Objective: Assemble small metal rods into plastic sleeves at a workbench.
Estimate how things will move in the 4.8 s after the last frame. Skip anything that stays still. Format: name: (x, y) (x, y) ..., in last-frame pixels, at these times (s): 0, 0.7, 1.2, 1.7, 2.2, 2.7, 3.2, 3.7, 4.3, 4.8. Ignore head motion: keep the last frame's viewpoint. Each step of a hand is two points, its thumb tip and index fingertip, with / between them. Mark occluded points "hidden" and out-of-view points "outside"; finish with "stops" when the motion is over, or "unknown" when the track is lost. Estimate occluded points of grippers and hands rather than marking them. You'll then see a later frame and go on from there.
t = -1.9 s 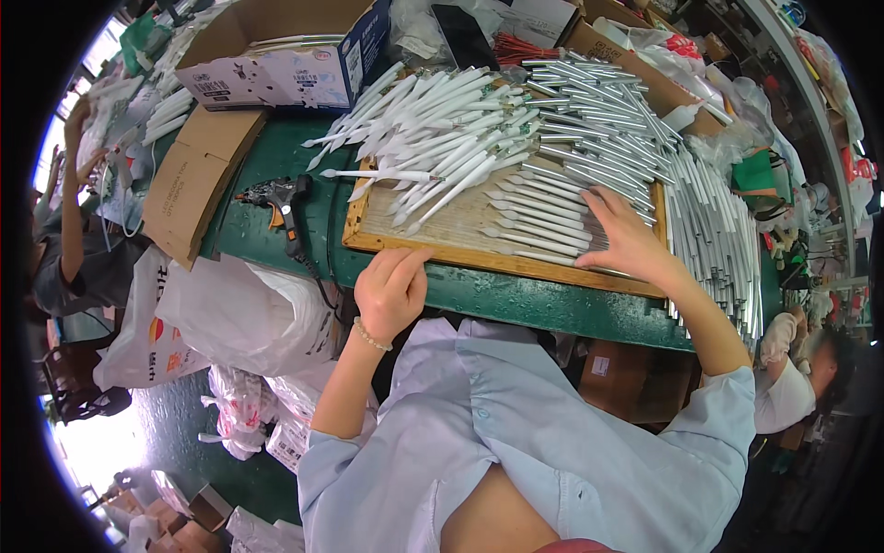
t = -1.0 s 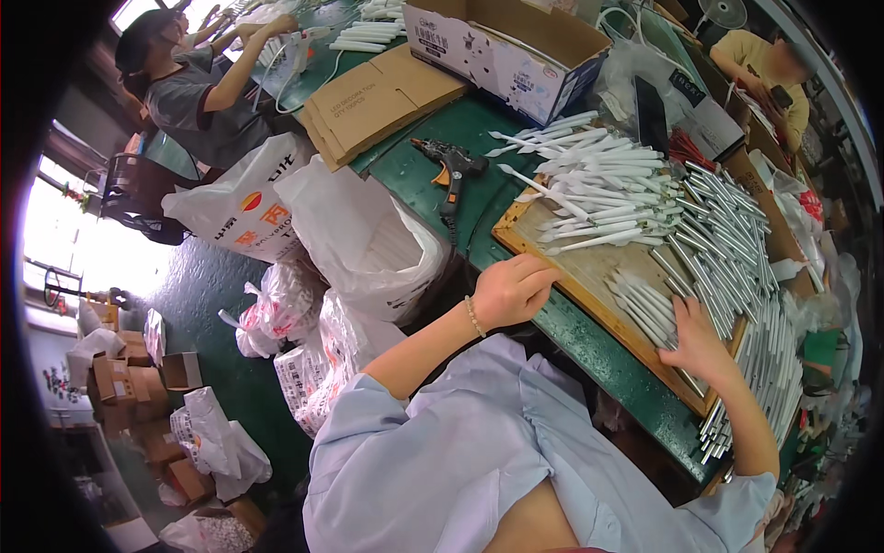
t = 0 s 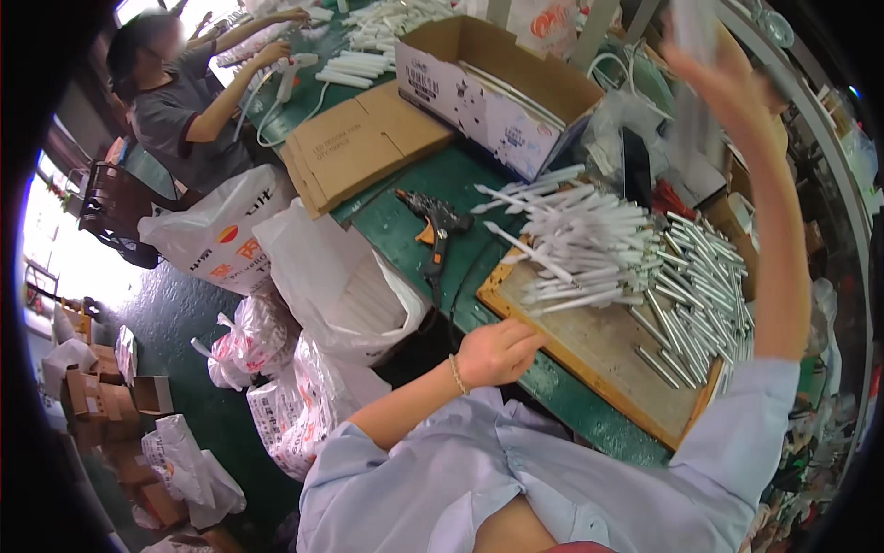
bunch of white candles with silver tubes: (695, 48) (510, 97) stops
silver metal tube: hidden hidden hidden hidden hidden hidden hidden hidden (664, 393) (651, 353)
left hand: (529, 346)/(545, 338) (534, 348)/(547, 338) (299, 150)/(291, 141) (321, 177)/(318, 179) (321, 183)/(319, 184) (323, 192)/(321, 194) (447, 112)/(470, 81) (475, 88)/(481, 82) (617, 312)/(622, 307) (631, 309)/(633, 301)
right hand: (665, 61)/(662, 32) (499, 95)/(506, 76) (526, 144)/(529, 102) (530, 131)/(527, 108) (444, 250)/(425, 244) (447, 280)/(441, 277) (559, 350)/(540, 329) (624, 457)/(633, 426) (657, 394)/(663, 383) (647, 363)/(656, 354)

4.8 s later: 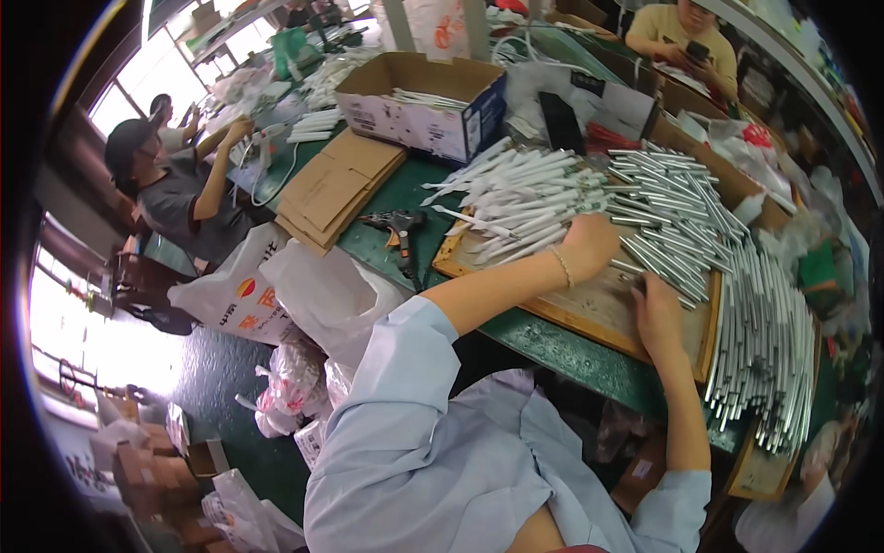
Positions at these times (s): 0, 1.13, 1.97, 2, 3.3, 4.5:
white plastic candle sleeve: (559, 245) (561, 323) (560, 322) (562, 323) (593, 310) (585, 306)
silver metal tube: (635, 282) (650, 333) (647, 347) (648, 349) (645, 364) (661, 336)
left hand: (601, 245)/(602, 238) (610, 339)/(610, 329) (607, 348)/(594, 339) (607, 350)/(594, 342) (611, 352)/(611, 337) (607, 338)/(619, 321)
right hand: (634, 293)/(641, 281) (637, 346)/(639, 328) (626, 361)/(627, 348) (625, 361)/(626, 350) (643, 359)/(643, 366) (646, 340)/(653, 331)

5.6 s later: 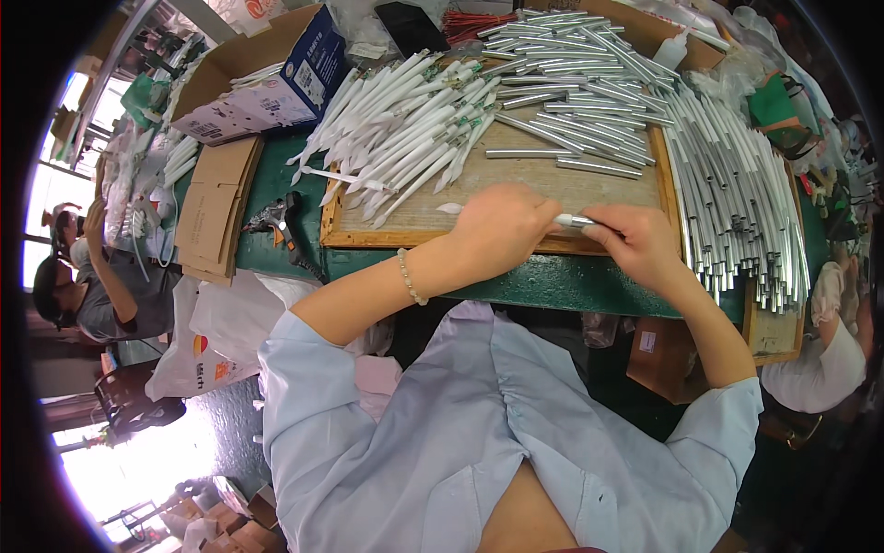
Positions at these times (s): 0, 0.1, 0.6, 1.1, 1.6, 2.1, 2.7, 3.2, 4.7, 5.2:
white plastic candle sleeve: hidden hidden hidden hidden (490, 148) (521, 180) (485, 196) (494, 212) (506, 228) (502, 237)
silver metal tube: (598, 167) (598, 167) (588, 165) (587, 171) (606, 133) (608, 156) (608, 196) (605, 210) (608, 238) (602, 256)
left hand: (549, 230)/(546, 217) (548, 230)/(543, 219) (507, 161)/(505, 150) (469, 143)/(469, 136) (478, 153)/(485, 138) (495, 185)/(505, 178) (537, 201)/(540, 180) (549, 212)/(540, 202) (550, 239)/(552, 228) (548, 250)/(540, 241)
right hand: (589, 232)/(586, 213) (587, 233)/(583, 220) (591, 186)/(593, 169) (582, 179)/(588, 160) (582, 132)/(582, 118) (580, 160)/(581, 166) (591, 193)/(590, 177) (584, 217)/(581, 196) (587, 253)/(583, 237) (590, 271)/(585, 262)

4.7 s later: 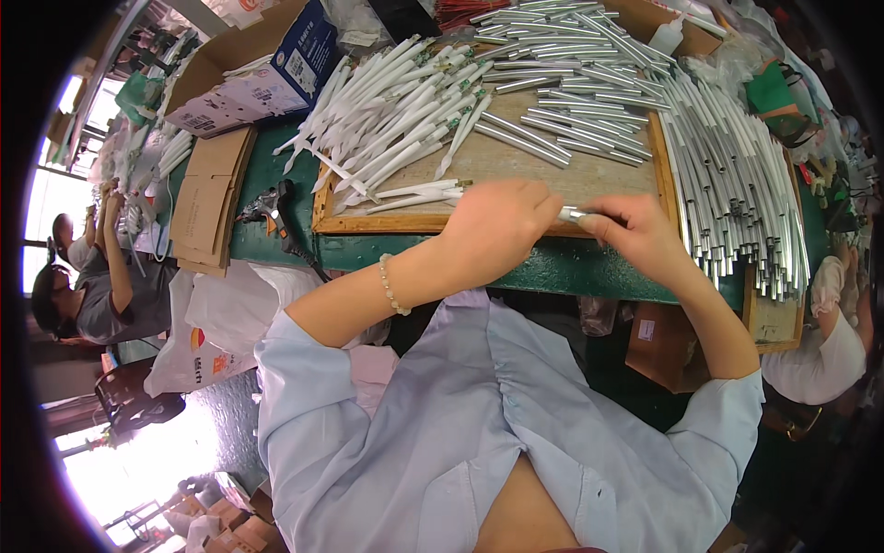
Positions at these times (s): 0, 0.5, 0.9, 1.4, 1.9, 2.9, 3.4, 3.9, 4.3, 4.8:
silver metal tube: (605, 220) (599, 240) (601, 237) (595, 231) (601, 234) (606, 222) (600, 235) (611, 221) (606, 211) (603, 214)
left hand: (545, 221)/(547, 210) (544, 233)/(535, 224) (546, 232)/(536, 223) (541, 238)/(530, 233) (547, 227)/(552, 212) (540, 230)/(532, 220) (548, 227)/(547, 213) (550, 225)/(544, 216) (546, 216)/(539, 208) (552, 220)/(539, 210)
right hand: (584, 236)/(580, 220) (587, 254)/(582, 246) (585, 252)/(583, 241) (584, 235)/(589, 219) (588, 248)/(582, 237) (590, 234)/(586, 216) (580, 239)/(576, 241) (594, 227)/(591, 201) (591, 222)/(591, 198) (594, 213)/(586, 191)

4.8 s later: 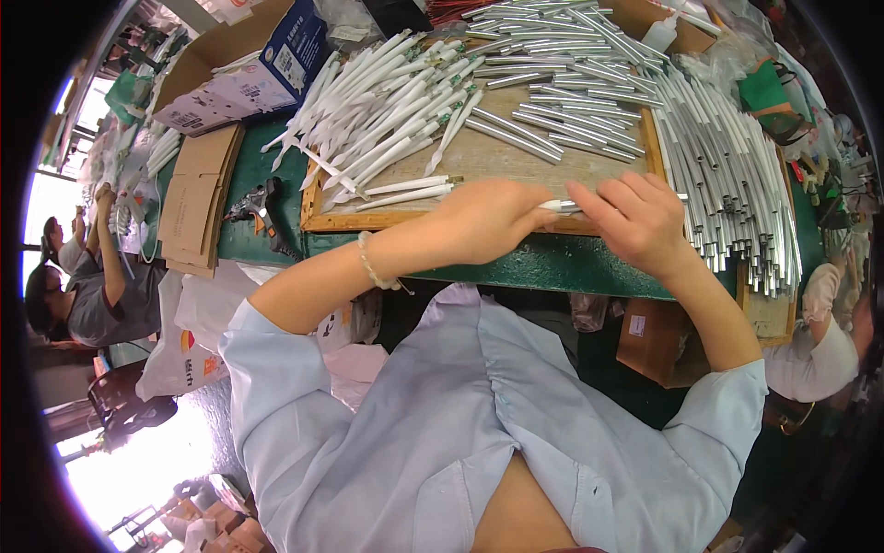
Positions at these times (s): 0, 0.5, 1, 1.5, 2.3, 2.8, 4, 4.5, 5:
white plastic candle sleeve: (493, 207) (500, 193) (516, 165) stops
silver metal tube: (598, 209) (597, 202) hidden hidden (608, 173) stops
white plastic candle sleeve: (394, 199) (394, 199) (394, 192) (395, 186) (333, 159) (442, 191) (440, 232) (391, 241) (420, 248)
white plastic candle sleeve: (402, 187) (402, 187) hidden hidden (355, 146) (466, 193) (531, 233) (433, 179) (423, 197)
silver metal tube: hidden (515, 140) (507, 135) (547, 143) (504, 126) (463, 86) (576, 140) (503, 146) (543, 209)
left hand: (545, 215)/(532, 205) (543, 199)/(534, 184) (452, 168)/(446, 164) (431, 193)/(435, 186) (358, 118)/(351, 104) (433, 132)/(452, 134) (460, 191)/(465, 160) (418, 195)/(428, 201) (463, 228)/(468, 212)
right hand: (588, 208)/(580, 186) (581, 207)/(578, 193) (534, 148)/(539, 135) (534, 152)/(544, 140) (492, 154)/(488, 146) (450, 129)/(441, 113) (558, 160)/(539, 157) (490, 159)/(482, 147) (548, 224)/(540, 200)

